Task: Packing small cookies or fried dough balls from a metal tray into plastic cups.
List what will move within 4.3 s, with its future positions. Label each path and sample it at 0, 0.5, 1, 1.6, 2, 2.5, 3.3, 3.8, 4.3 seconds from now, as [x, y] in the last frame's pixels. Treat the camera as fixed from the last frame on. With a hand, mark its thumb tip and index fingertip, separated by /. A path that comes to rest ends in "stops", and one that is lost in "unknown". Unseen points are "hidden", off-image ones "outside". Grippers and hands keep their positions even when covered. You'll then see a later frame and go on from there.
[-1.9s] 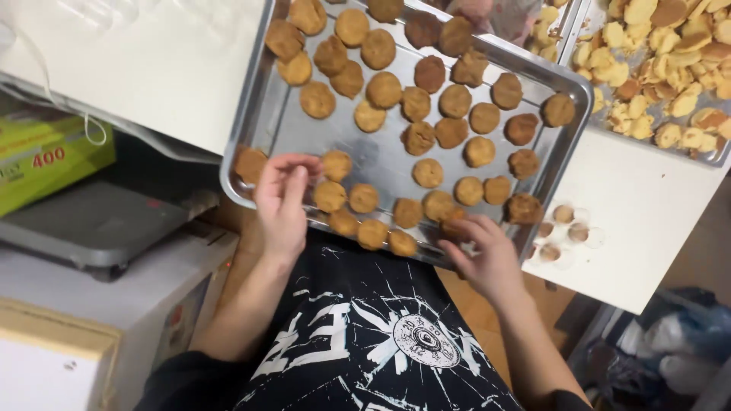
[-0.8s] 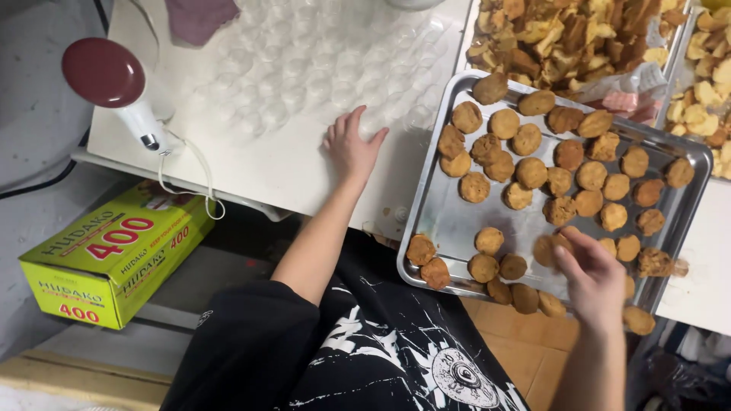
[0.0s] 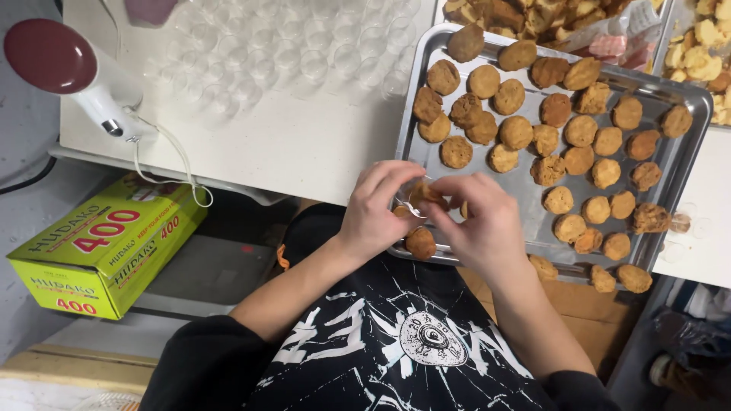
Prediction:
round golden-brown cookie: [425, 194] [473, 200] [531, 221] [553, 234] [563, 244] stops
small clear plastic cup: [413, 199] [459, 207] [523, 226] [548, 237] [561, 249] [573, 251] stops
left hand: [429, 209]/[421, 171] [470, 219]/[475, 181] [532, 236]/[541, 202] [552, 245]/[550, 213] [562, 257]/[571, 227] [567, 256]/[578, 233] [568, 260]/[584, 233] [561, 254]/[581, 229] [575, 267]/[580, 229]
right hand: [428, 203]/[436, 188] [477, 212]/[487, 190] [543, 230]/[548, 217] [571, 265]/[578, 241] [565, 295]/[574, 251] [575, 309]/[582, 264] [571, 290]/[579, 255] [570, 287]/[567, 258] [579, 289]/[575, 260]

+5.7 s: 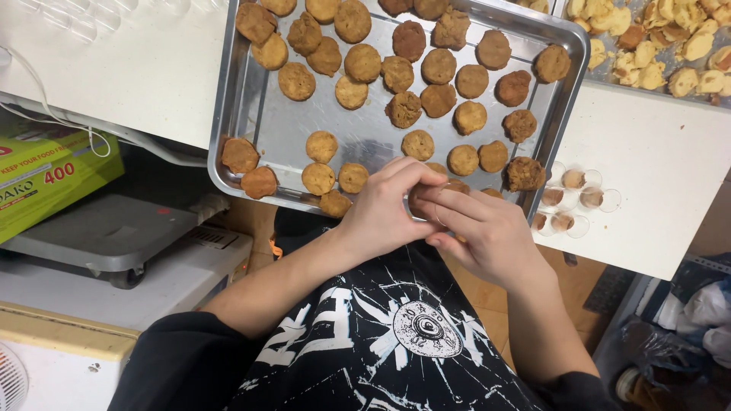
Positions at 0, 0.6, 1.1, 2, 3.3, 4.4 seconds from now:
round golden-brown cookie: [418, 203] [416, 200] [413, 204] [396, 195] [379, 196] [537, 260]
small clear plastic cup: [423, 203] [423, 206] [417, 209] [402, 204] [382, 203] [543, 266]
left hand: [440, 221]/[438, 182] [433, 227]/[428, 184] [422, 236]/[420, 177] [408, 224]/[407, 168] [387, 222]/[391, 173] [536, 286]/[560, 223]
right hand: [426, 243]/[420, 206] [436, 258]/[441, 217] [412, 253]/[412, 207] [384, 255]/[394, 200] [354, 245]/[376, 211] [531, 294]/[575, 249]

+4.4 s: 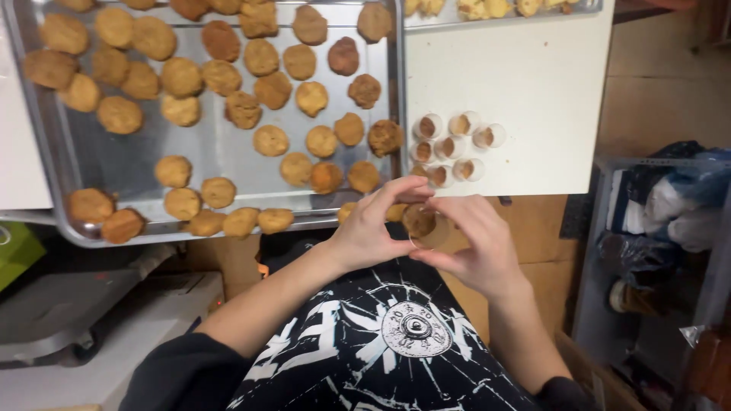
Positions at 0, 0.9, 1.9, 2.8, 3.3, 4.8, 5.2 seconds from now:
round golden-brown cookie: [419, 220] [451, 166] stops
small clear plastic cup: [425, 225] [457, 167] stops
round golden-brown cookie: [348, 213] [348, 213] [130, 211] [40, 179] [15, 185] hidden [69, 197]
small clear plastic cup: hidden hidden [28, 113] [77, 183] [69, 182] [88, 193] [87, 201]
left hand: [423, 247]/[423, 179] [279, 203]/[263, 179] [46, 111]/[1, 93] [100, 196]/[53, 158] [97, 197]/[45, 156] [104, 206]/[72, 170] [103, 212]/[70, 174]
right hand: [416, 256]/[434, 201] [365, 218]/[366, 188] [160, 221]/[149, 204] [86, 185]/[72, 164] [70, 195]/[42, 184] [86, 224]/[84, 186] [88, 243]/[81, 197]

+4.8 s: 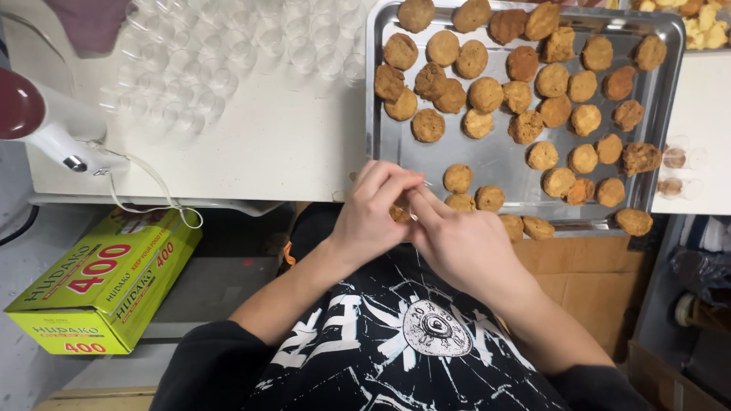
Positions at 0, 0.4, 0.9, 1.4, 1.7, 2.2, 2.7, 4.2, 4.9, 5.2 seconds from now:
round golden-brown cookie: hidden [405, 203] [415, 202] [415, 201] [414, 198] [414, 199] [449, 195] [317, 134] stops
small clear plastic cup: [412, 200] [414, 208] [416, 212] [413, 211] [415, 211] [418, 209] [445, 211] [317, 135] stops
round golden-brown cookie: hidden hidden hidden hidden hidden hidden hidden [414, 217] [387, 170] [391, 174]
small clear plastic cup: hidden hidden hidden hidden hidden hidden hidden [118, 94] [118, 94] [143, 81]
left hand: [416, 212]/[417, 179] [418, 218]/[417, 184] [426, 226]/[422, 187] [420, 226]/[419, 186] [419, 225]/[423, 185] [424, 226]/[426, 178] [452, 226]/[454, 175] [259, 144]/[207, 134] [212, 117]/[158, 97] [212, 108]/[176, 99]
right hand: [416, 230]/[417, 194] [425, 248]/[423, 205] [421, 256]/[415, 217] [426, 253]/[413, 213] [426, 247]/[413, 212] [425, 243]/[415, 212] [456, 250]/[449, 203] [421, 220]/[420, 207] [389, 172]/[392, 158] [392, 176]/[396, 163]

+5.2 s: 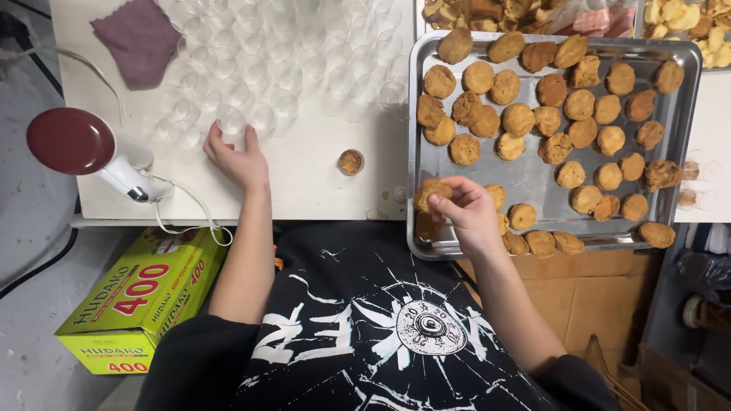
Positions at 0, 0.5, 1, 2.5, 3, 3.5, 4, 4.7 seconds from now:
round golden-brown cookie: [432, 195] [475, 200] [455, 202] [421, 204] [423, 197] stops
small clear plastic cup: [232, 122] [410, 145] [496, 189] [429, 199] [418, 202] stops
left hand: [249, 130]/[216, 122] [335, 167]/[304, 147] [442, 216]/[445, 173] [417, 218]/[417, 179] [413, 216]/[410, 179] [418, 215]/[414, 178] [411, 212]/[410, 177] [412, 209]/[409, 172]
right hand: [434, 198]/[437, 185] [473, 210]/[481, 194] [466, 208]/[466, 193] [431, 206]/[434, 195] [440, 216]/[437, 196] [436, 203]/[439, 189] [422, 219]/[421, 198] [434, 218]/[431, 190]

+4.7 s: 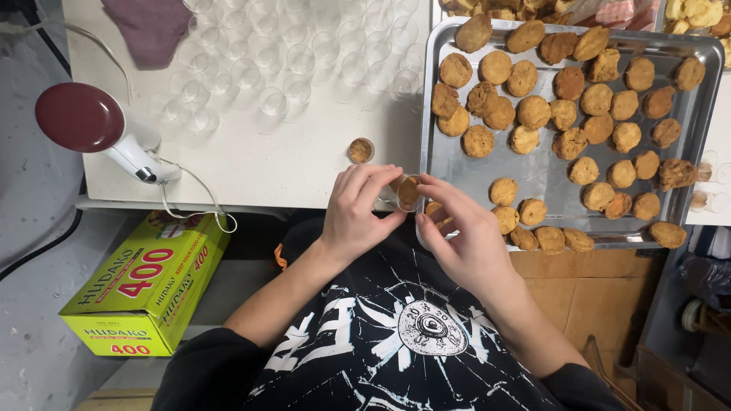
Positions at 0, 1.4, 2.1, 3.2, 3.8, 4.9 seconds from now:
round golden-brown cookie: [408, 192] [403, 194] [394, 201] [399, 201] [410, 195] [407, 200]
right hand: [421, 216]/[419, 188] [407, 232]/[402, 200] [406, 235]/[400, 198] [401, 244]/[409, 196] [407, 242]/[402, 199] [424, 220]/[421, 181]

